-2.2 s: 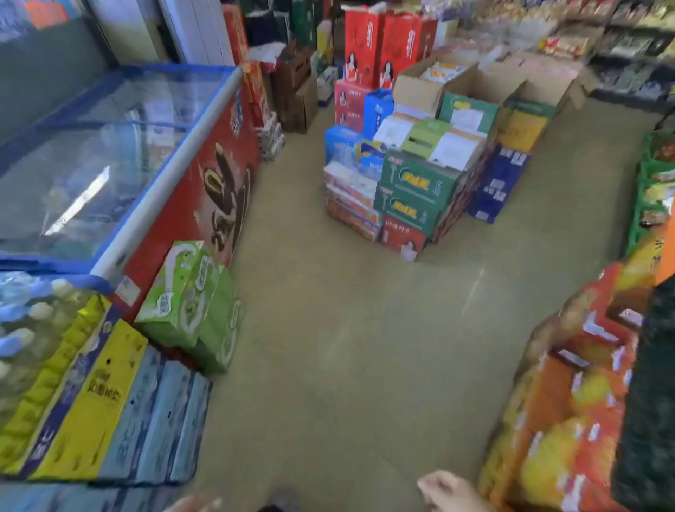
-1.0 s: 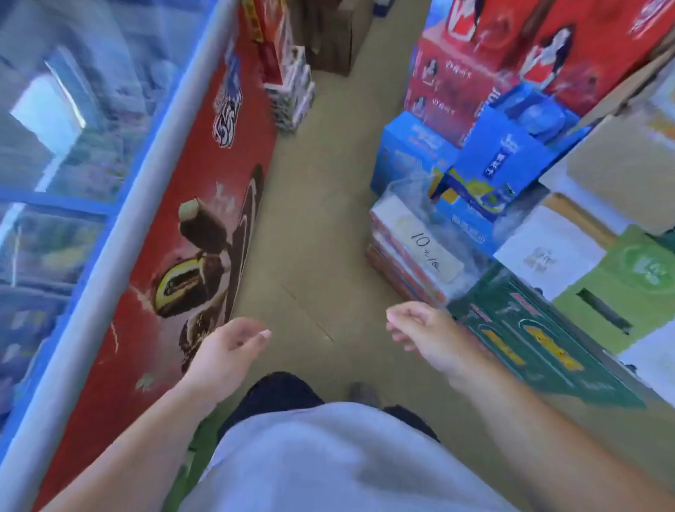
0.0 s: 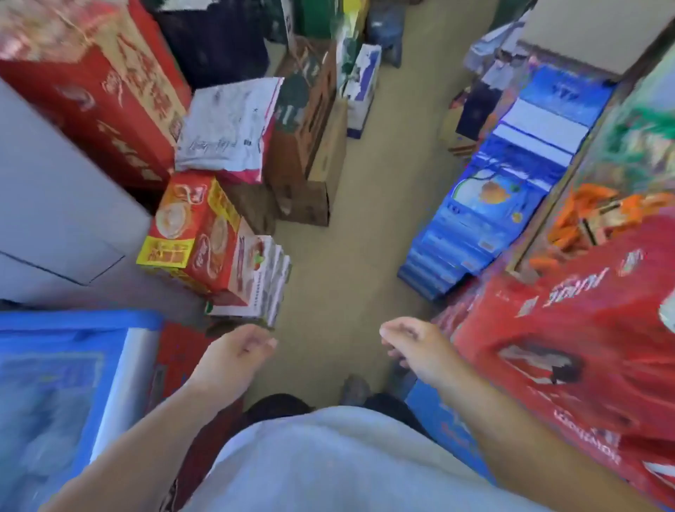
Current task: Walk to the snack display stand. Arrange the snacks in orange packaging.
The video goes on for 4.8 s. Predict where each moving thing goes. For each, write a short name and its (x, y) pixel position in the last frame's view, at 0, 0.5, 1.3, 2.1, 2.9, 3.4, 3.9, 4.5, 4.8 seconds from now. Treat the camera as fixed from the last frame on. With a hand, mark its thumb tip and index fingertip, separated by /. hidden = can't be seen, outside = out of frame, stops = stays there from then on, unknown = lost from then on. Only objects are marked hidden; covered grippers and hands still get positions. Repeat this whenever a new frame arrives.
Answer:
orange-wrapped biscuit packet: hidden (597, 191) (597, 191) (597, 191) (577, 205) (652, 145) (626, 127) (613, 114) (621, 110)
left hand: (272, 343)/(270, 347) (379, 119)/(377, 127) (603, 133)/(620, 140) (582, 160)/(576, 160) (565, 202)/(585, 218) (633, 152)/(644, 149) (622, 134)/(634, 128) (608, 119)/(616, 114) (616, 116)/(628, 110)
right hand: (381, 332)/(380, 338) (459, 150)/(454, 153) (607, 181)/(604, 187) (576, 194)/(584, 223) (579, 210)/(592, 222) (580, 190)/(583, 205) (578, 184)/(579, 204) (574, 199)/(563, 197) (577, 203)/(581, 209)

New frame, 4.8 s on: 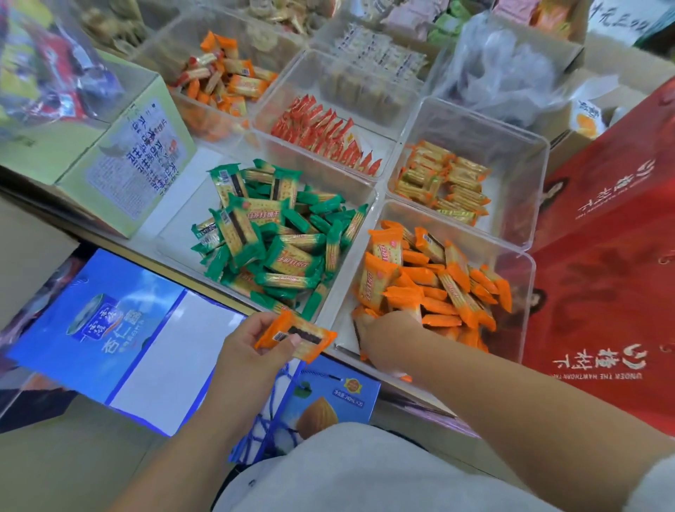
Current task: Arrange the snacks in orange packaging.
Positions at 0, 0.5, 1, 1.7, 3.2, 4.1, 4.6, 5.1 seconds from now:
orange-wrapped biscuit packet: (296, 335) (375, 335) (362, 356) hidden hidden hidden hidden hidden
orange-wrapped biscuit packet: hidden hidden (372, 334) (360, 332) (378, 330) (355, 316) hidden hidden
left hand: (296, 334)/(294, 324) (375, 343)/(389, 332) (366, 367)/(364, 342) (346, 369)/(353, 355) (354, 380)/(372, 341) (360, 379)/(375, 323) (337, 376)/(368, 332) (335, 361)/(369, 322)
right hand: (386, 349)/(367, 329) (392, 357)/(370, 347) (393, 360)/(381, 354) (383, 352)/(376, 354) (398, 332)/(393, 322) (390, 338)/(372, 329) (371, 342)/(362, 315) (398, 344)/(388, 338)

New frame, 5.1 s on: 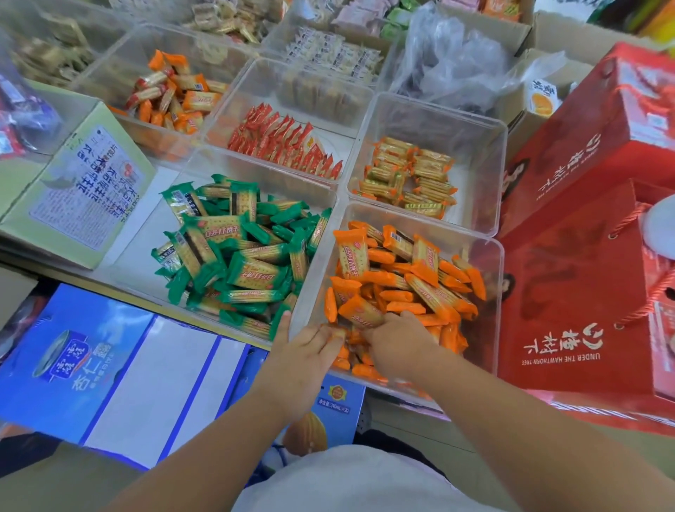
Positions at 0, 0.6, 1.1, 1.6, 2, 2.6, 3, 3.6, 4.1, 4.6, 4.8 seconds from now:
small stack of orange biscuit packets: hidden hidden hidden hidden (349, 306) (349, 285) (336, 307) (335, 306) hidden hidden hidden
left hand: (309, 372)/(340, 328) (305, 373)/(345, 332) (315, 371)/(344, 329) (320, 372)/(338, 322) (316, 371)/(339, 325) (322, 376)/(338, 325) (324, 376)/(339, 324) (323, 375)/(337, 323) (358, 347)/(347, 291) (350, 349)/(344, 303) (347, 349)/(346, 302)
right hand: (372, 346)/(363, 340) (335, 309)/(339, 292) (353, 325)/(344, 309) (342, 302)/(344, 270) (356, 339)/(348, 297) (342, 303)/(356, 279) (336, 304)/(340, 288) (330, 303)/(338, 291) (362, 252)/(370, 227) (342, 269)/(342, 256) (357, 287)/(365, 270)

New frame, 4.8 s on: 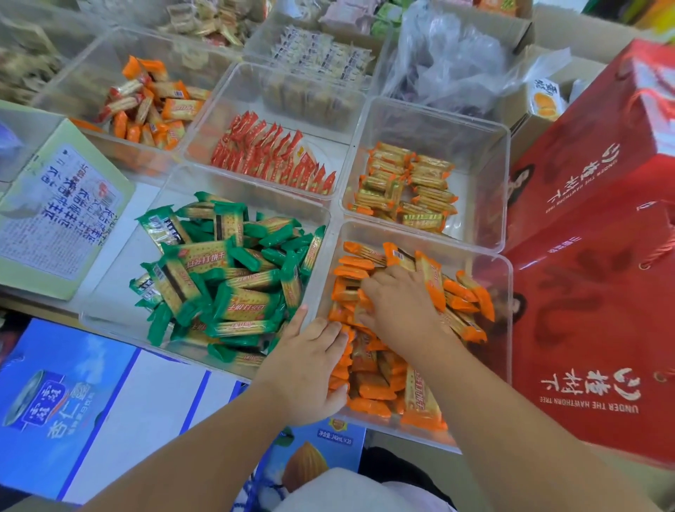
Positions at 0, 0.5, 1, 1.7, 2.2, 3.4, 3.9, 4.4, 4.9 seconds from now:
left hand: (349, 386)/(345, 332) (350, 353)/(356, 315) (353, 360)/(346, 329) (349, 360)/(341, 335) (353, 356)/(354, 320) (339, 347)/(344, 332) (338, 345)/(347, 324) (341, 340)/(347, 324) (344, 341)/(348, 321)
right hand: (357, 315)/(364, 295) (403, 317)/(392, 282) (382, 366)/(377, 374) (359, 335)/(358, 329) (368, 343)/(369, 316) (356, 325)/(351, 332) (365, 311)/(359, 313) (350, 315)/(342, 313) (358, 299)/(362, 303)

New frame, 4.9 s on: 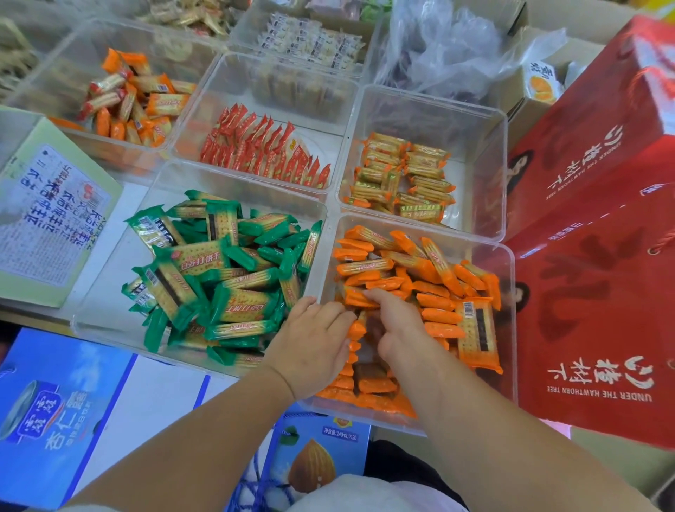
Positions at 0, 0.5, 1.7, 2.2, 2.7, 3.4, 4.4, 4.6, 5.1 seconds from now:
left hand: (347, 339)/(350, 318) (345, 344)/(347, 324) (356, 333)/(357, 294) (356, 350)/(356, 314) (336, 334)/(347, 304) (335, 341)/(344, 319) (339, 338)/(346, 319) (341, 332)/(347, 310) (334, 339)/(349, 321)
right hand: (359, 294)/(363, 298) (369, 290)/(377, 300) (372, 317)/(362, 301) (355, 289)/(334, 292) (358, 287)/(352, 286) (348, 304)/(332, 299) (365, 305)/(348, 301) (365, 299)/(346, 293) (360, 319)/(364, 303)

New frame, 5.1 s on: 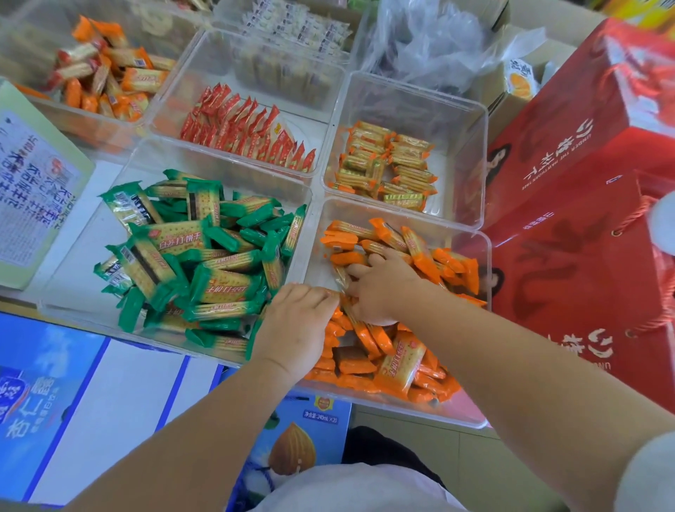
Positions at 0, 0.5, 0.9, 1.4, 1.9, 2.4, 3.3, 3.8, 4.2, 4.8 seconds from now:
handful of orange biscuit packets: hidden (366, 315) (370, 305) (381, 291) (375, 293) (417, 308) (392, 317) (393, 296) (352, 260) (339, 265)
left hand: (316, 321)/(332, 303) (331, 300)/(338, 295) (343, 292)/(346, 290) (356, 332)/(341, 298) (348, 312)/(350, 303) (377, 309)/(356, 293) (353, 316)/(345, 288) (351, 317)/(341, 292) (350, 319)/(339, 287) (340, 318)/(333, 283)
right hand: (342, 302)/(347, 288) (351, 353)/(375, 329) (371, 324)/(380, 308) (391, 281)/(394, 254) (365, 313)/(378, 273) (412, 310)/(426, 289) (384, 328)/(399, 298) (385, 300)/(403, 278) (353, 264)/(366, 241) (337, 277)/(334, 256)

